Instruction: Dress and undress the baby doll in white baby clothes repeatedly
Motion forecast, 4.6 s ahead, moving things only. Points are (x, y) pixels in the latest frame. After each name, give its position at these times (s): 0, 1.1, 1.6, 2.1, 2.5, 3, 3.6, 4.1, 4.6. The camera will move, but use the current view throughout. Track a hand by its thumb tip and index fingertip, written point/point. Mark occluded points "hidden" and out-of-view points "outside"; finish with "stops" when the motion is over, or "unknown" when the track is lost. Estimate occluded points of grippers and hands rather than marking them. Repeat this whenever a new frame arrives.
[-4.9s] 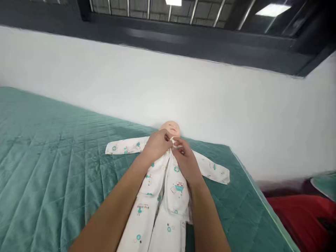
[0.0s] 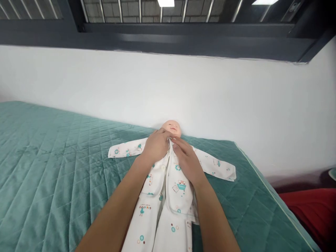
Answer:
left hand: (166, 139)/(175, 136) (164, 147)/(170, 147) (165, 152)/(167, 155) (168, 153)/(170, 155) (167, 154)/(167, 155) (169, 157)/(169, 159) (166, 158)/(170, 156) (163, 158)/(166, 150) (164, 157)/(165, 151)
right hand: (175, 145)/(170, 139) (168, 159)/(172, 160) (169, 158)/(172, 161) (174, 156)/(173, 156) (169, 159)/(169, 154) (167, 162)/(168, 152) (166, 161)/(169, 152) (166, 161)/(170, 152) (172, 158)/(170, 155)

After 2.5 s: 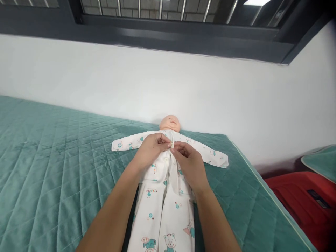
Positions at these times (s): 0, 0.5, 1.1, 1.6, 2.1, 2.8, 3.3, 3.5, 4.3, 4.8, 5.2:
right hand: (173, 148)/(172, 145) (170, 151)/(171, 143) (170, 151)/(172, 143) (170, 151)/(173, 143) (175, 148)/(173, 145) (174, 147)/(173, 146) (176, 146)/(176, 145) (176, 146)/(176, 145) (176, 148)/(177, 143) (181, 149)/(175, 147) (181, 150)/(173, 148)

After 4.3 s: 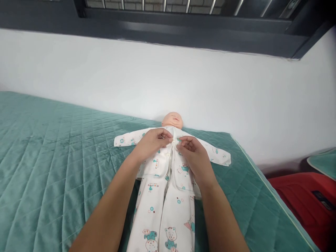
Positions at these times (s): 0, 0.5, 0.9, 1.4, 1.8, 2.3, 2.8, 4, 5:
left hand: (173, 139)/(173, 140) (173, 140)/(176, 141) (174, 140)/(176, 142) (174, 140)/(176, 141) (172, 138)/(172, 140) (169, 156)/(170, 156) (173, 157)/(171, 160) (173, 158)/(170, 156) (165, 156)/(165, 154)
right hand: (178, 144)/(180, 139) (184, 146)/(178, 143) (183, 147)/(175, 144) (183, 147)/(177, 146) (188, 144)/(186, 148) (173, 162)/(176, 164) (176, 160)/(179, 164) (170, 165)/(173, 159) (174, 161)/(171, 159)

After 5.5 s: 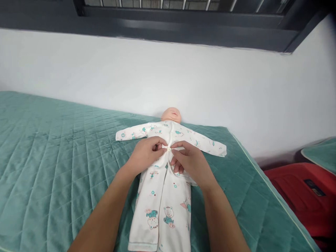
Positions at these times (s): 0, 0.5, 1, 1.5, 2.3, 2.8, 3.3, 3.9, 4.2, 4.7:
left hand: (164, 148)/(167, 147) (156, 138)/(158, 138) (142, 162)/(146, 157) (139, 171)/(141, 171) (123, 137)/(124, 128) (115, 136)/(118, 125) (116, 138)/(120, 129) (116, 139)/(118, 130) (108, 141)/(107, 134) (78, 161)/(79, 148)
right hand: (173, 150)/(171, 150) (189, 140)/(188, 136) (178, 157)/(185, 140) (189, 183)/(187, 177) (224, 149)/(226, 146) (223, 149)/(225, 142) (226, 147)/(227, 140) (228, 149)/(228, 145) (227, 157)/(232, 152) (246, 193)/(246, 179)

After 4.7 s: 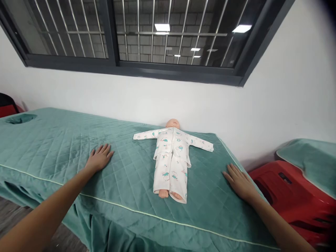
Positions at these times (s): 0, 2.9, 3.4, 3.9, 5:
bundle of white baby clothes: hidden (173, 200) (229, 181) (236, 192) (236, 192)
left hand: (112, 153)/(110, 146) (167, 183)/(175, 164) (156, 159)/(160, 155) (161, 141)/(164, 138) (173, 128)/(177, 127)

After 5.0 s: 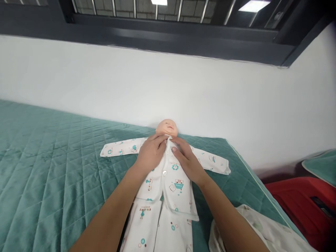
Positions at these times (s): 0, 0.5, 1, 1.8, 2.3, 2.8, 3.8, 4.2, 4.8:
left hand: (165, 140)/(171, 137) (166, 140)/(173, 137) (167, 146)/(170, 153) (167, 152)/(168, 153) (170, 151)/(166, 160) (163, 171)/(164, 174) (165, 178)/(165, 175) (165, 171)/(167, 173) (139, 147)/(136, 148)
right hand: (174, 148)/(170, 139) (172, 148)/(168, 138) (174, 154)/(171, 155) (172, 155)/(168, 155) (173, 153)/(172, 149) (166, 173)/(171, 147) (166, 174)/(171, 153) (169, 174)/(166, 167) (200, 165)/(196, 157)

